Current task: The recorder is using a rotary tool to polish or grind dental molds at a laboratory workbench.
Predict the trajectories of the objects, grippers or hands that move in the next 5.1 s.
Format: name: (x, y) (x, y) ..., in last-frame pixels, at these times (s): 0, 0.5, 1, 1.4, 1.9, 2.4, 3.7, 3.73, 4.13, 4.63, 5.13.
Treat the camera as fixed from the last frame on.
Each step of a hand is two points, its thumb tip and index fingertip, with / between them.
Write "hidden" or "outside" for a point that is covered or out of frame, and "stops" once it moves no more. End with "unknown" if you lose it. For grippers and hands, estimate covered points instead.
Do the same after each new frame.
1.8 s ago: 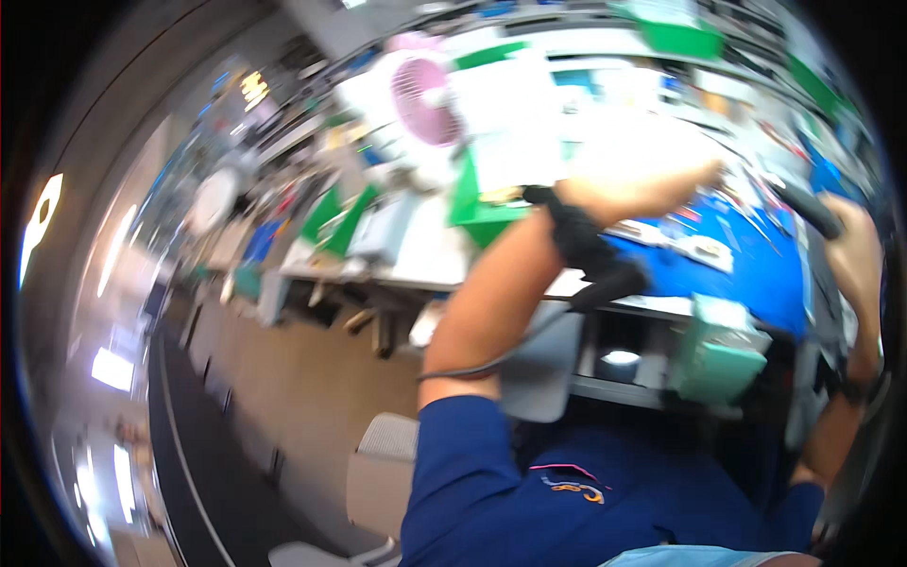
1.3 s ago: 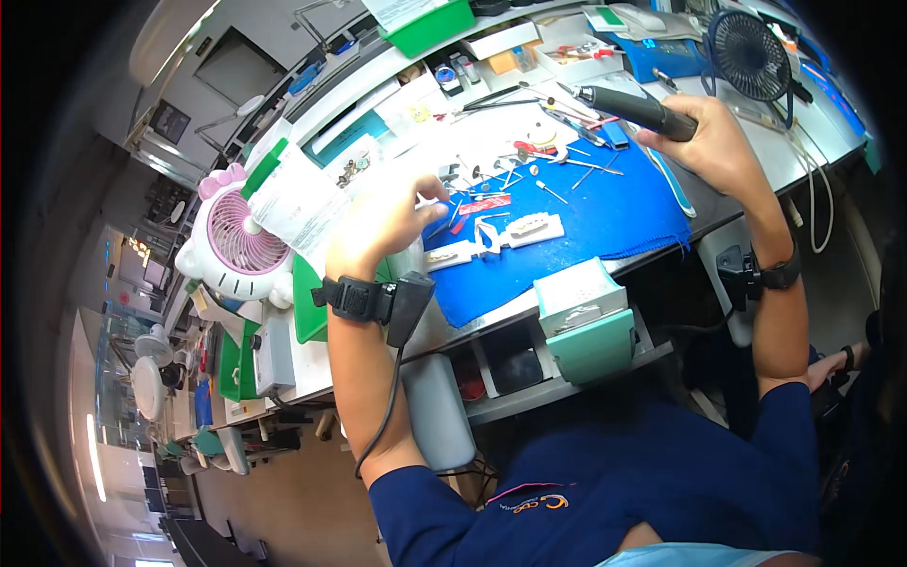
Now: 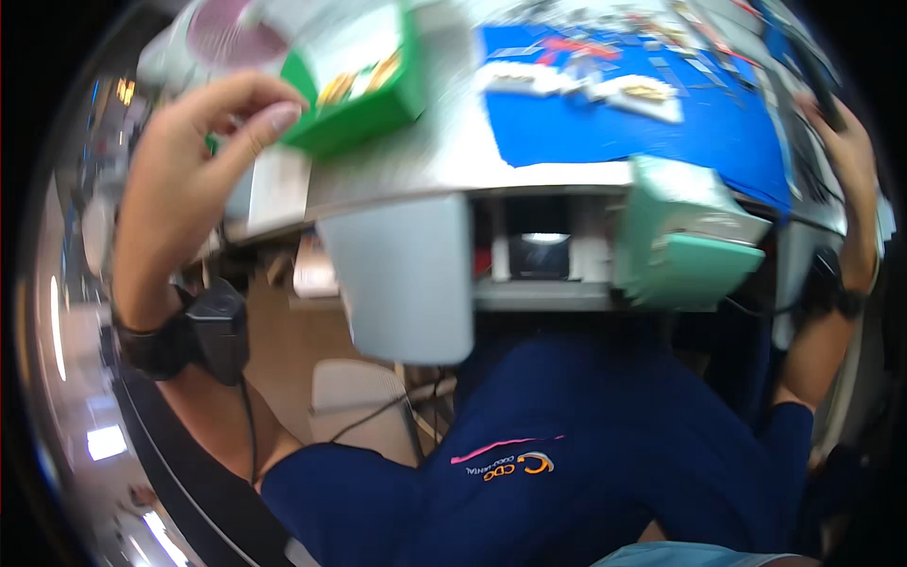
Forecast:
dark grey rotary handpiece: (813, 82) (819, 77) hidden (798, 88) (779, 90) (767, 86) (753, 90) (754, 90) (785, 92) (771, 97) (807, 143)
white hinged dental model: (581, 88) (581, 88) (581, 88) (581, 88) (581, 88) (581, 88) (581, 88) (581, 88) (581, 88) (583, 96) (649, 82)
left hand: (282, 118)/(288, 108) (275, 360)/(273, 351) (269, 359)/(266, 352) (395, 85)/(393, 68) (541, 7)/(540, 6) (549, 28)/(544, 23) (526, 41)/(523, 33) (516, 45)/(512, 36) (599, 57)/(595, 37) (556, 108)/(574, 78) (633, 101)/(659, 83)
right hand: (804, 108)/(800, 96) (814, 86)/(812, 83) (810, 99)/(813, 99) (786, 109)/(798, 112) (781, 112)/(794, 111) (778, 109)/(795, 114) (773, 114)/(784, 112) (773, 114)/(784, 112) (783, 113)/(794, 120) (767, 122)/(772, 88) (684, 127)/(669, 82)

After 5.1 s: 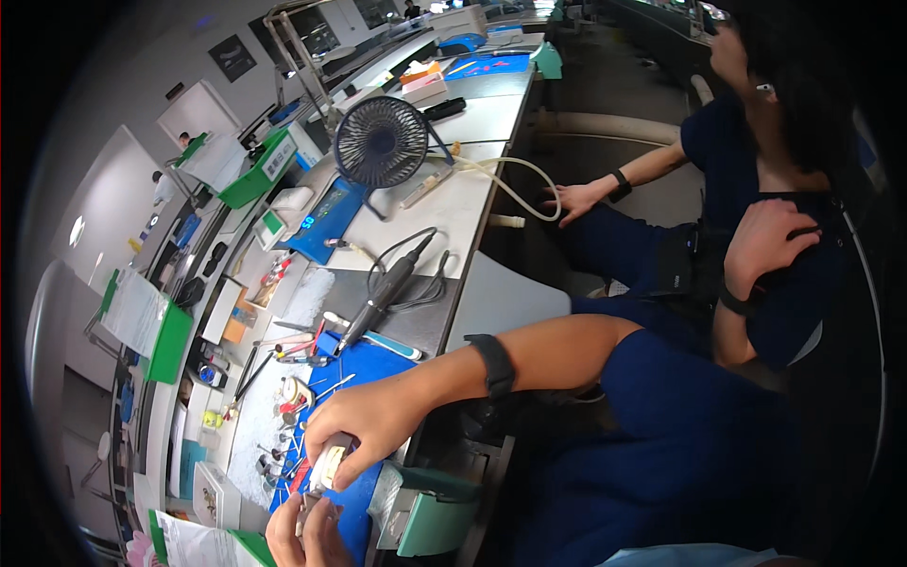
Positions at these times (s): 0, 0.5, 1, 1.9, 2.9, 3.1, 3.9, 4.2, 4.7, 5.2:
white hinged dental model: (319, 489) (298, 478) (300, 461) (170, 398) (172, 432) (174, 429) (176, 428) (176, 416) (174, 417) (192, 410)
left hand: (329, 510)/(318, 495) (298, 532)/(250, 508) (339, 530)/(297, 499) (169, 450)/(133, 404) (184, 470)/(166, 450) (191, 466)/(168, 445) (195, 465)/(170, 444) (189, 461)/(171, 440) (189, 459)/(171, 435) (202, 448)/(186, 428)
right hand: (346, 489)/(322, 463) (344, 474)/(314, 443) (334, 458)/(312, 426) (199, 418)/(170, 369) (189, 416)/(162, 406) (193, 412)/(165, 402) (192, 409)/(164, 396) (190, 404)/(159, 379) (185, 413)/(153, 388) (207, 405)/(175, 384)

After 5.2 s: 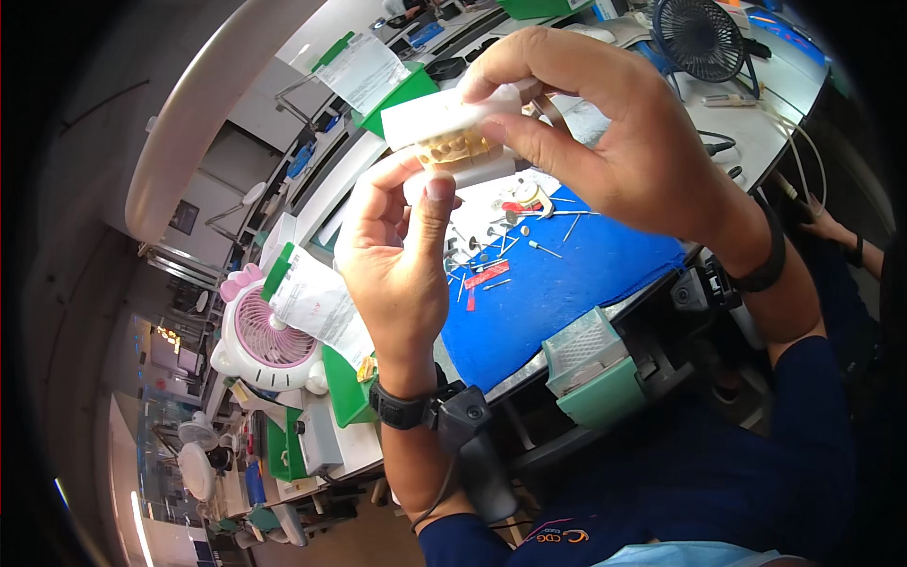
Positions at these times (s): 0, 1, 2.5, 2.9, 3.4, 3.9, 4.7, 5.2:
white hinged dental model: (458, 139) (454, 135) (356, 149) (391, 176) hidden hidden hidden (520, 260)
left hand: (446, 182)/(428, 158) (377, 169)/(466, 156) (329, 197)/(363, 160) (366, 203)/(419, 173) (407, 200)/(376, 181) (406, 190)/(399, 176) (453, 230)/(431, 203) (500, 293)/(481, 278)
right hand: (505, 135)/(481, 92) (502, 160)/(452, 66) (458, 214)/(443, 115) (453, 209)/(453, 147) (428, 206)/(427, 149) (428, 217)/(421, 162) (494, 208)/(470, 173) (544, 184)/(501, 155)

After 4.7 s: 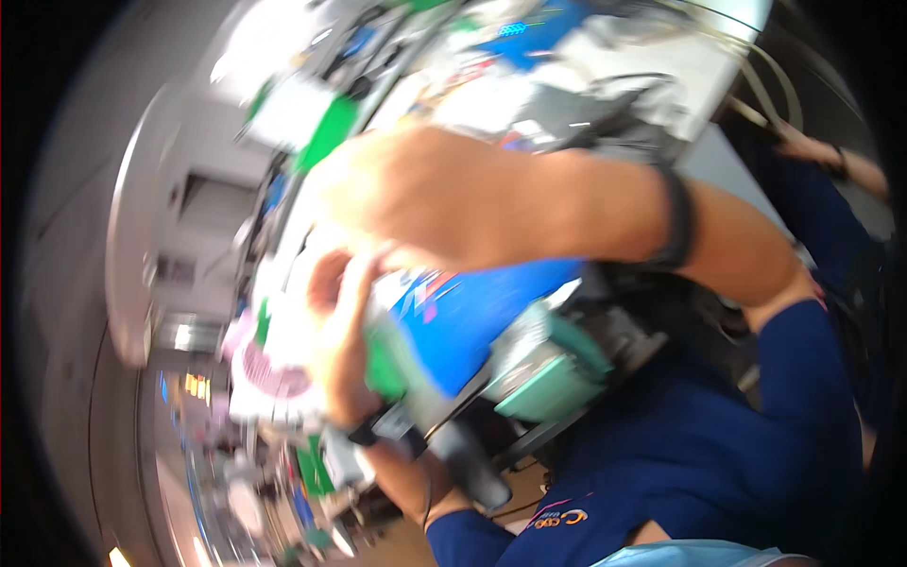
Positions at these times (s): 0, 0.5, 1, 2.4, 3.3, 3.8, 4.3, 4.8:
dark grey rotary handpiece: (595, 113) hidden hidden (543, 105) hidden hidden (545, 116) (491, 164)
white hinged dental model: hidden (445, 274) (499, 268) (492, 296) (503, 260) (499, 265) (495, 289) (495, 296)
left hand: (368, 272)/(348, 248) (436, 311)/(419, 299) (483, 306)/(466, 304) (466, 340)/(455, 329) (480, 305)/(467, 299) (481, 308)/(469, 303) (473, 328)/(457, 318) (424, 304)/(416, 291)
right hand: (381, 253)/(345, 232) (442, 199)/(393, 185) (564, 168)/(540, 161) (556, 117)/(550, 95) unknown

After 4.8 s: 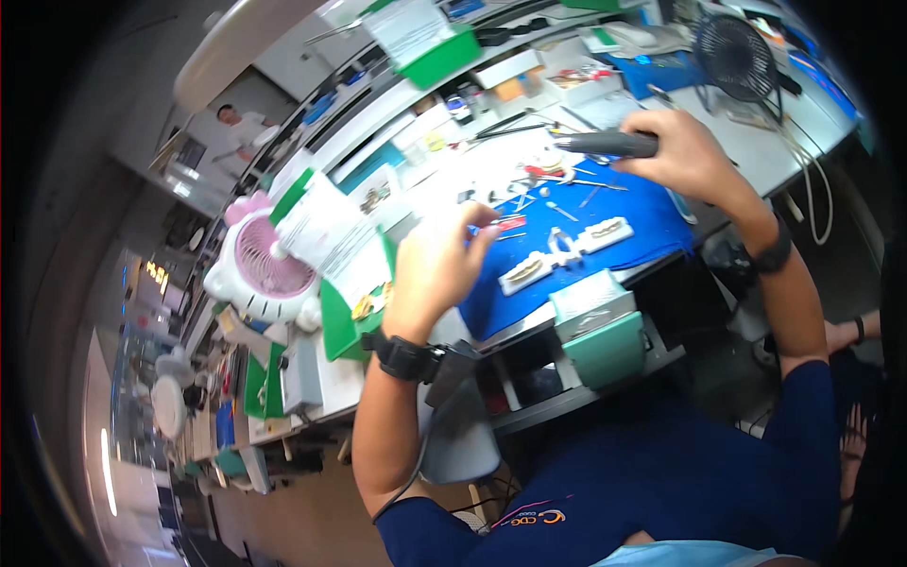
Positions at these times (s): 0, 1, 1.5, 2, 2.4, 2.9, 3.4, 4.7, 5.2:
dark grey rotary handpiece: (612, 145) (615, 160) (614, 160) (620, 157) (623, 158) (624, 155) (621, 165) (614, 173) (606, 178)
white-tipped polishing bur: (560, 210) (560, 210) (560, 210) (560, 210) (560, 210) (566, 217) (530, 163) hidden hidden
left hand: (493, 235)/(488, 222) (513, 210)/(510, 205) (497, 243)/(493, 234) (489, 224)/(489, 216) (479, 217)/(478, 212) (550, 210)/(550, 201) (525, 177)/(529, 159) (528, 198)/(550, 174) (561, 204)/(572, 165)
right hand: (625, 164)/(633, 143) (629, 176)/(631, 155) (627, 173)/(631, 153) (628, 171)/(633, 153) (629, 173)/(635, 154) (629, 171)/(634, 152) (634, 177)/(632, 157) (646, 180)/(638, 160) (625, 187)/(625, 172)

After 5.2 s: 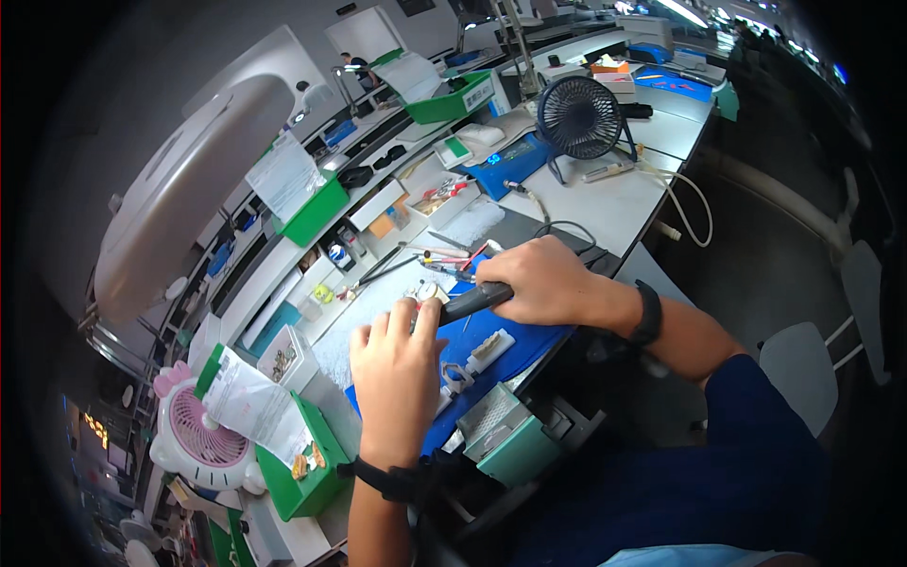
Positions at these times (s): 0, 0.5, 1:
dark grey rotary handpiece: (475, 301) (440, 284) (499, 267)
left hand: (441, 339)/(440, 303) (417, 324)/(405, 322) (448, 346)/(424, 318)
right hand: (496, 301)/(492, 287) (459, 319)/(463, 304) (467, 245)/(441, 294)

